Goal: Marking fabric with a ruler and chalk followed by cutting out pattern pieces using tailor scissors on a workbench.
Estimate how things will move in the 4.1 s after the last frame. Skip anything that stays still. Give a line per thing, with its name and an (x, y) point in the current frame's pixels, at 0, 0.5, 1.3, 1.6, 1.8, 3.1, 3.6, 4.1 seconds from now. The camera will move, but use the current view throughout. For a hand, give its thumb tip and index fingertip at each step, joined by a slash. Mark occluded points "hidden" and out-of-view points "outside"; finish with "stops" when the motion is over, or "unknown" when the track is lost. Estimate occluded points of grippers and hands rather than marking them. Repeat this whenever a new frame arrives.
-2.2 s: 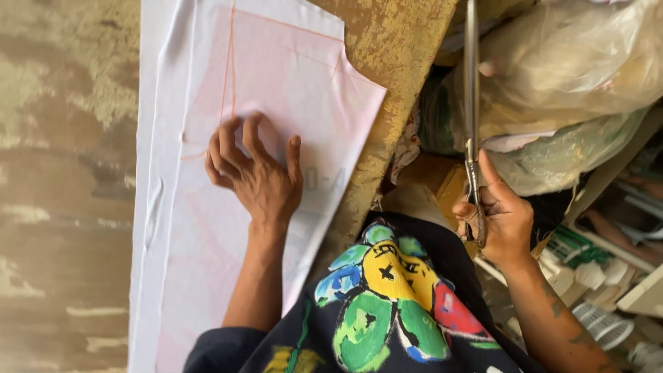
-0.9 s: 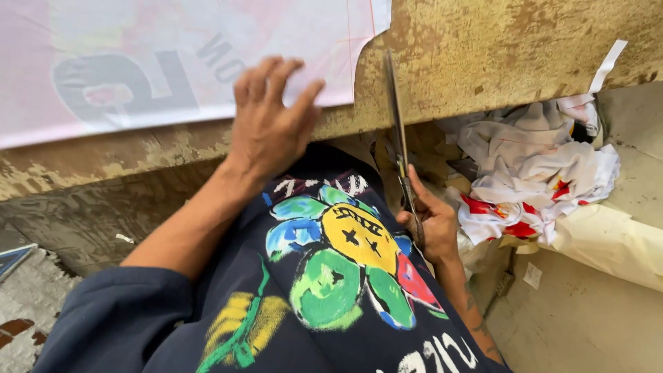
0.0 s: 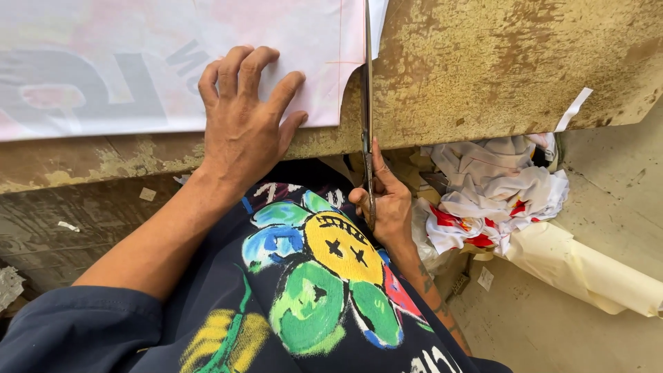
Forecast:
large metal tailor scissors: (368, 145) (371, 111) (372, 55) (398, 65) (464, 121) outside outside outside
left hand: (299, 113)/(295, 79) (302, 112)/(298, 79) (301, 111)/(295, 78) (301, 109)/(293, 75) (302, 90)/(295, 69) (333, 44)/(348, 4) (341, 38)/outside (335, 32)/outside
right hand: (347, 193)/(377, 143) (349, 161)/(380, 114) (340, 121)/(372, 70) (388, 137)/(416, 76) (496, 178)/(491, 119) outside outside outside

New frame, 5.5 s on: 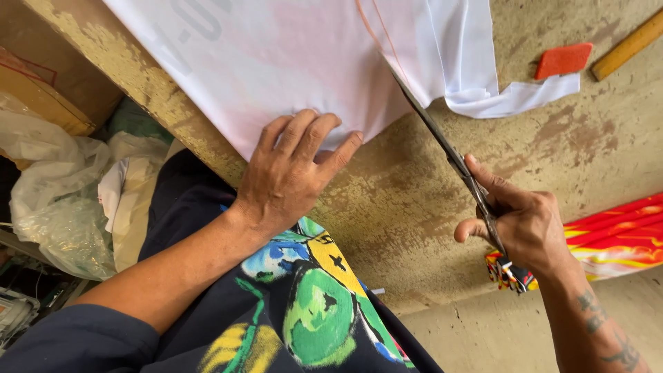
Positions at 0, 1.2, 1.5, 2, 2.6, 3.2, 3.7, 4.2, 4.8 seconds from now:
large metal tailor scissors: (461, 168) (418, 152) (395, 157) (369, 150) (335, 140) (296, 119) (277, 98) (261, 62) (261, 18)
left hand: (330, 140)/(362, 133) (326, 163)/(349, 130) (316, 170)/(338, 132) (292, 143)/(308, 119) (269, 131)/(288, 106) outside outside outside outside
right hand: (456, 234)/(474, 163) (400, 226)/(432, 152) (387, 209)/(412, 154) (340, 219)/(383, 153) (290, 210)/(349, 148) (224, 184)/(299, 132) (190, 148)/(285, 115) (156, 95)/(271, 76) (146, 38)/(261, 33)

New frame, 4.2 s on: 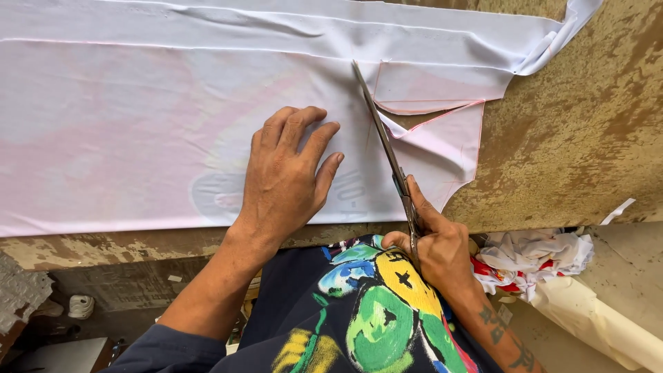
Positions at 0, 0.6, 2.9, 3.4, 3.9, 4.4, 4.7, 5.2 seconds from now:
large metal tailor scissors: (400, 181) (384, 169) (605, 23) (552, 68) (455, 81) (454, 86) (419, 81) (391, 79)
left hand: (336, 151)/(334, 126) (334, 152)/(332, 126) (117, 176)/(30, 179) (369, 188)/(353, 175) (375, 188)/(349, 177) (372, 196)/(346, 179) (371, 197)/(346, 180) (368, 206)/(339, 178)
right hand: (382, 244)/(409, 181) (363, 230)/(388, 172) outside (608, 121)/(561, 54) (509, 139)/(466, 65) (491, 145)/(458, 68) (464, 139)/(431, 69) (427, 137)/(397, 63)

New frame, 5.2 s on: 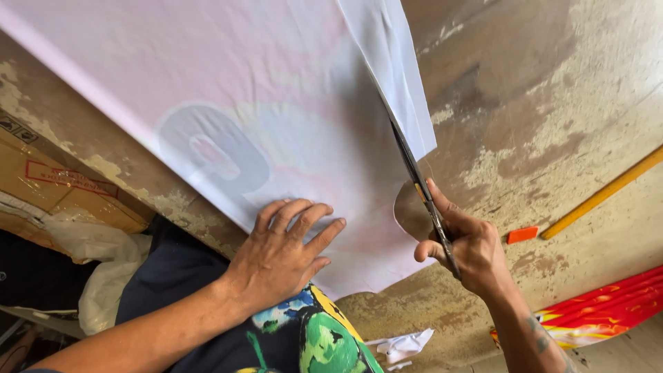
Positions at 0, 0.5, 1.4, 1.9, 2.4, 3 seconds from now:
large metal tailor scissors: (422, 192) (413, 167) (388, 113) (392, 120) (415, 230) (440, 253)
left hand: (328, 259)/(341, 223) (321, 263)/(334, 220) (142, 81)/outside (195, 137)/(151, 49) (255, 212)/(257, 153) (170, 69)/outside
right hand: (413, 249)/(430, 186) (393, 223)/(418, 155) (369, 177)/(397, 96) (370, 200)/(416, 95) (378, 248)/(438, 244) (431, 313)/(449, 254)

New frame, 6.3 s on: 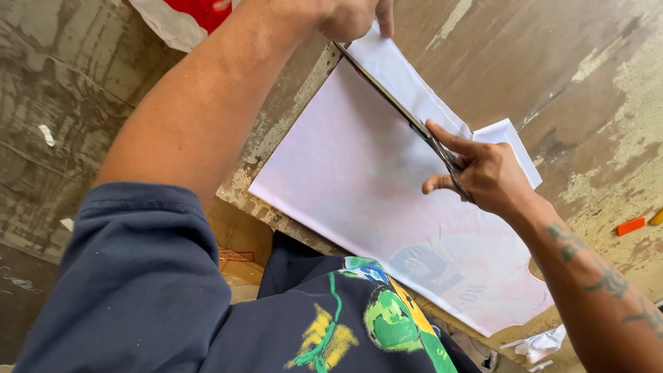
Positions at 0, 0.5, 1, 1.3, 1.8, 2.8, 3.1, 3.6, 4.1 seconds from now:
large metal tailor scissors: (425, 133) (533, 287) (561, 336) (562, 341) stops
folded pale pink jersey panel with number: (399, 202) (399, 202) (399, 202) (399, 202) (397, 191) (304, 118) stops
long white fabric offcut strip: (440, 109) (536, 162) (585, 219) outside hidden hidden hidden hidden hidden
left hand: (357, 10)/(390, 36) (452, 115)/(445, 56) (545, 157)/(559, 150) outside (371, 168)/(368, 116) (578, 142)/(611, 88) (579, 111)/(589, 53) (557, 106)/(596, 54) (589, 122)/(601, 55)
right hand: (430, 184)/(433, 127) (492, 308)/(535, 299) (524, 346)/(558, 342) outside (494, 347)/(523, 334) (607, 201)/(661, 189) outside outside unknown

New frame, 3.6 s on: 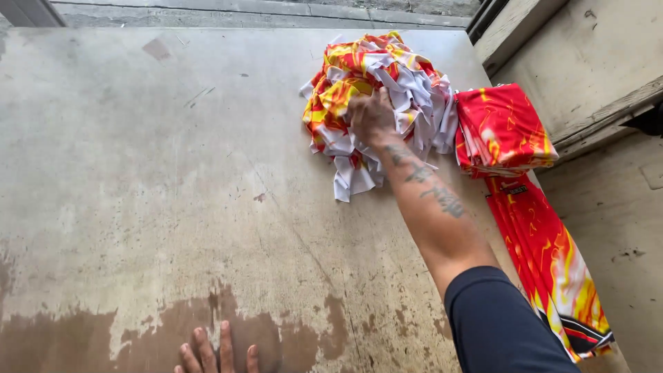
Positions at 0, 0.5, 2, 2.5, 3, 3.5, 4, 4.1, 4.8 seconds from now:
red and yellow flame-print fabric strip: (357, 93) (534, 136) outside outside outside outside outside hidden outside
right hand: (362, 100)/(356, 109) outside/(601, 5) outside outside outside/(542, 363) outside outside outside outside

